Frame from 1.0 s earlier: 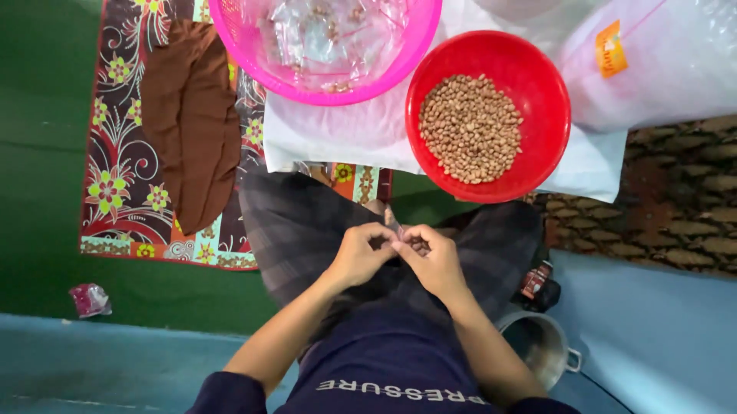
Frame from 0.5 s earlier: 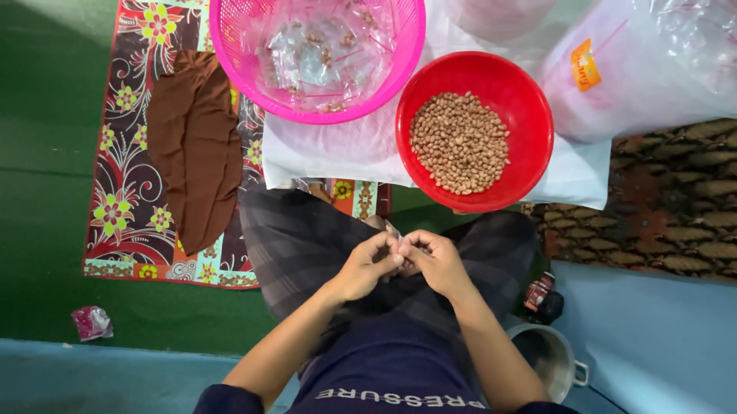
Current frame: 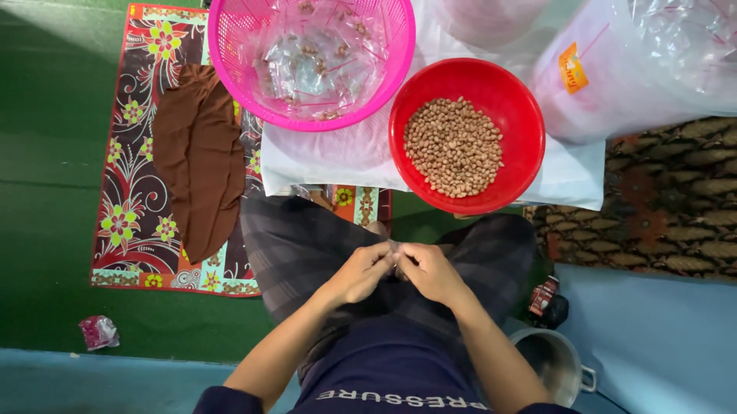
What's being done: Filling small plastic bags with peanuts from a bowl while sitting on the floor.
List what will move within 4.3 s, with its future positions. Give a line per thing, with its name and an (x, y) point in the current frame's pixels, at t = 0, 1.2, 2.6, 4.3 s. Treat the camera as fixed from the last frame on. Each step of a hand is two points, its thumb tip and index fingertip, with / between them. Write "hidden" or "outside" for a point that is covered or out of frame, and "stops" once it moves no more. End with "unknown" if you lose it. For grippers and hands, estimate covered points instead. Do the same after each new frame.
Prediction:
small clear zip bag: (394, 255) (401, 239) hidden hidden
left hand: (393, 257)/(390, 268) (375, 243)/(370, 239) (362, 242)/(365, 232) (206, 88)/(215, 76)
right hand: (396, 256)/(401, 269) (431, 242)/(431, 231) (612, 176)/(624, 174) (448, 256)/(454, 249)

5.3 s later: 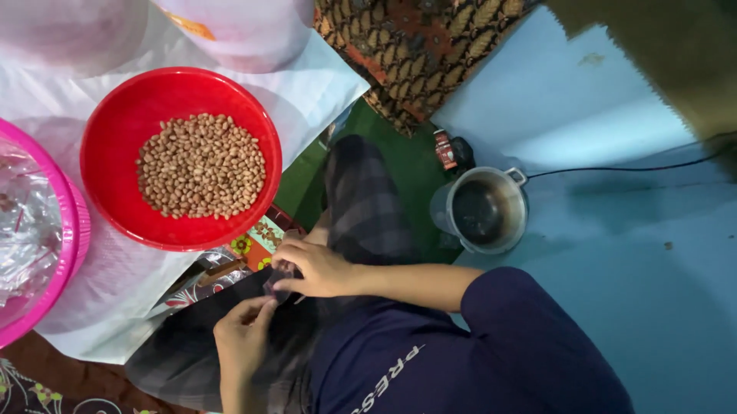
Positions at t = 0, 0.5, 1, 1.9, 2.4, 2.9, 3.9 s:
small clear zip bag: (280, 282) (274, 280) (275, 271) (287, 272) (212, 155) (196, 139) hidden
left hand: (270, 306)/(270, 303) (287, 294)/(285, 297) (273, 279)/(278, 288) (274, 285)/(273, 276) (272, 269)/(269, 263) (273, 270)/(273, 267) (269, 273)/(269, 269)
right hand: (279, 286)/(276, 266) (282, 291)/(280, 288) (283, 275)/(291, 277) (297, 255)/(292, 248) (247, 140)/(240, 125) (203, 124)/(194, 116) outside

